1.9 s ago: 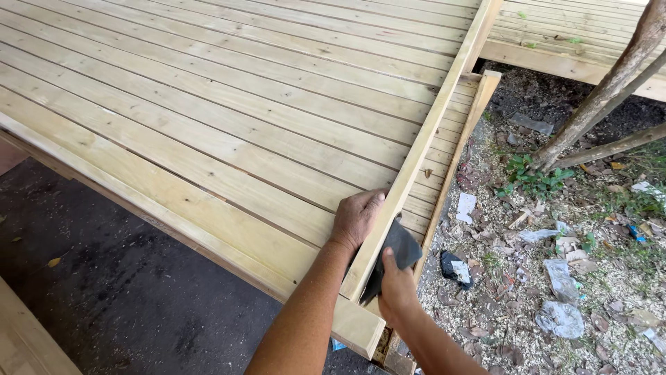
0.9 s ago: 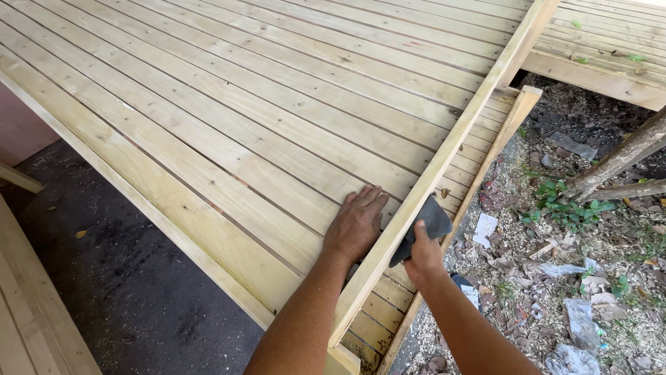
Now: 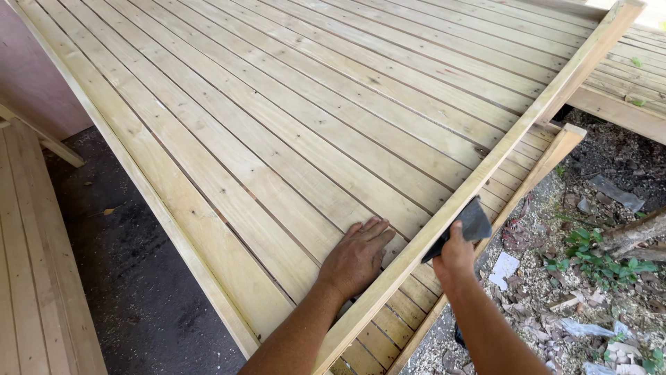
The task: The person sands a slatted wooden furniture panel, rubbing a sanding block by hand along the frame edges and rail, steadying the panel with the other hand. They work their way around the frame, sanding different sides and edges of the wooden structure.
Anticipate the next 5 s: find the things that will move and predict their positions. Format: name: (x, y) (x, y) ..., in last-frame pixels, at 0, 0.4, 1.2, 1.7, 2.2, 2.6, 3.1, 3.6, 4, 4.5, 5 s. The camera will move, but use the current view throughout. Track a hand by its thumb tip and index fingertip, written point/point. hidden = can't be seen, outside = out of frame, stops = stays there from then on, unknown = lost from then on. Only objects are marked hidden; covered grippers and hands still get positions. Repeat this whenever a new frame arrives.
dark gray folded sandpaper: (464, 226) (478, 214) (406, 295) (391, 319) (377, 331) (369, 336) (359, 347) (354, 350) (358, 351) (353, 364) (357, 361)
right hand: (458, 224)/(449, 219) (475, 208)/(465, 205) (407, 288)/(401, 282) (400, 301)/(386, 298) (386, 315)/(368, 313) (377, 316)/(359, 313) (372, 323)/(356, 320) (356, 327)/(335, 326) (342, 348)/(330, 344) outside/(350, 361) (363, 351)/(372, 351)

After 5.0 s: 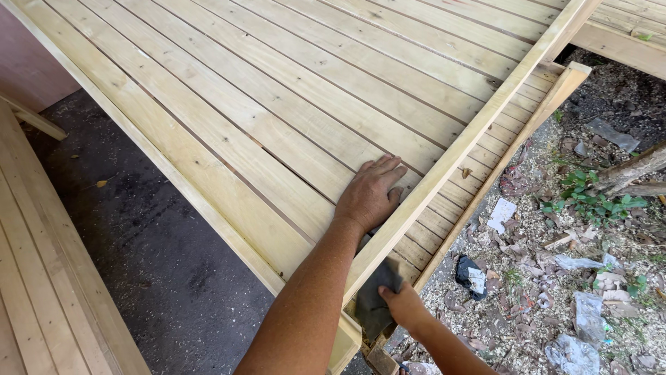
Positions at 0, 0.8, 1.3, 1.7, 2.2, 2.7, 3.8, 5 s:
dark gray folded sandpaper: (375, 297) (363, 303) (364, 299) (359, 312) (356, 318) (365, 332) (369, 349) (368, 365)
right hand: (380, 287)/(388, 288) (350, 314)/(350, 313) (357, 308)/(357, 307) (357, 323)/(356, 318) (366, 337)/(359, 332) (372, 343)/(375, 327) (361, 351)/(364, 325) outside/(362, 337)

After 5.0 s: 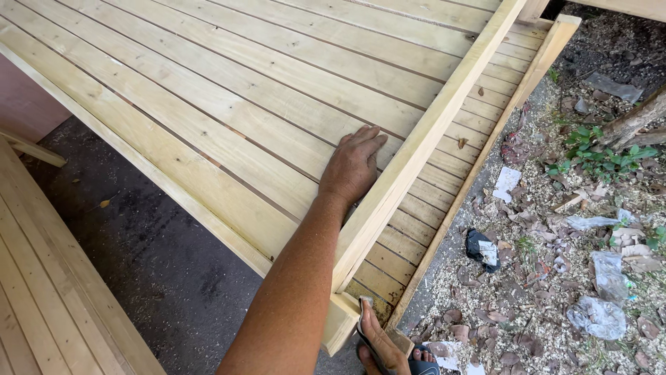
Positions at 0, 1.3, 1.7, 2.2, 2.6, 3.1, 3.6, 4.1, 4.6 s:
dark gray folded sandpaper: (368, 335) (373, 323) (377, 311) (372, 302) (364, 284) (364, 282) hidden hidden hidden
left hand: (375, 148)/(385, 138) (374, 151)/(385, 139) (377, 148)/(387, 139) (376, 146)/(385, 137) (375, 155)/(386, 136) (382, 178)/(391, 170) (375, 170)/(381, 157) (374, 165)/(381, 154) (372, 163)/(379, 152)
right hand: (362, 347)/(360, 308) (378, 322)/(363, 312) (374, 315)/(366, 325) (365, 300)/(357, 299) (347, 284)/(338, 289) (345, 288)/(339, 292) (347, 283)/(344, 281) (345, 278)/(342, 279) (355, 292)/(346, 289)

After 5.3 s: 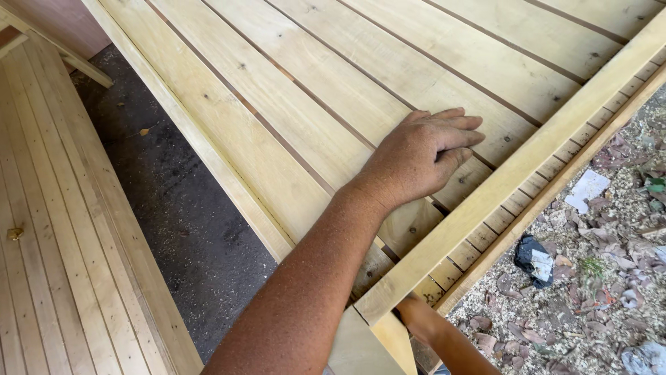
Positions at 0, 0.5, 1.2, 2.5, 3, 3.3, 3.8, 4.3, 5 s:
dark gray folded sandpaper: hidden hidden hidden (489, 228) (539, 182) (497, 224) (572, 143) (642, 80) (643, 69)
left hand: (468, 153)/(479, 142) (466, 153)/(479, 141) (466, 152)/(479, 142) (473, 150)/(482, 134) (475, 152)/(484, 132) (477, 154)/(483, 133) (515, 129)/(532, 91) (570, 58)/(571, 21) (571, 54)/(575, 16)
right hand: (388, 298)/(377, 293) (378, 300)/(373, 283) (377, 277)/(374, 277) (494, 218)/(462, 211) (540, 170)/(508, 155) (504, 214)/(496, 202) (581, 130)/(555, 123) (642, 72)/(605, 76) (659, 49)/(636, 52)

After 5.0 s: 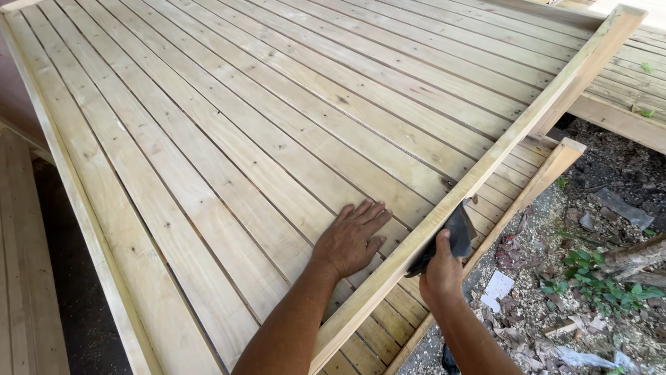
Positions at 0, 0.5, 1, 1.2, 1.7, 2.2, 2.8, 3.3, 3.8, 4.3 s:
dark gray folded sandpaper: (447, 236) (445, 240) (422, 265) (463, 217) (449, 235) (446, 240) (434, 257) (475, 208) (496, 182) (498, 184)
left hand: (383, 238)/(388, 211) (384, 237)/(388, 211) (383, 239)/(388, 212) (383, 238)/(388, 212) (383, 240)/(388, 213) (385, 240)/(388, 213) (390, 240)/(391, 209) (431, 206)/(430, 175) (460, 172)/(453, 145) (464, 163)/(455, 141)
right hand: (448, 229)/(447, 221) (437, 240)/(445, 227) (417, 265)/(422, 250) (459, 213)/(460, 212) (444, 234)/(444, 232) (441, 243)/(438, 243) (436, 243)/(434, 235) (471, 205)/(458, 202) (491, 183)/(476, 182) (505, 176)/(493, 177)

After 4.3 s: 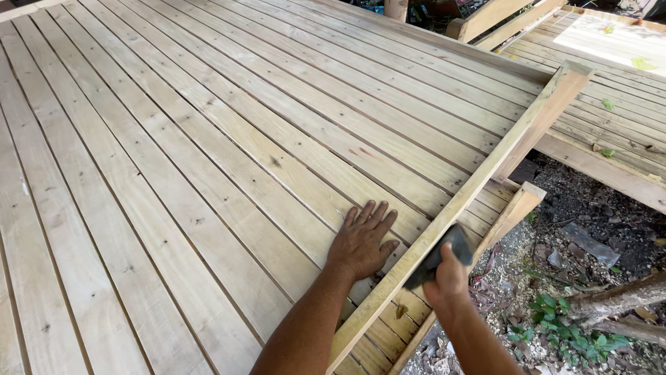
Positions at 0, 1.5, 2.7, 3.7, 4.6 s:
dark gray folded sandpaper: (443, 253) (416, 289) (444, 256) (421, 280) (418, 280)
left hand: (398, 241)/(392, 211) (399, 240)/(393, 210) (399, 240)/(394, 211) (385, 259)/(383, 229) (389, 260)/(386, 229)
right hand: (449, 246)/(439, 243) (431, 270)/(428, 267) (458, 246)/(447, 247) (431, 270)/(413, 266) (416, 271)/(416, 272)

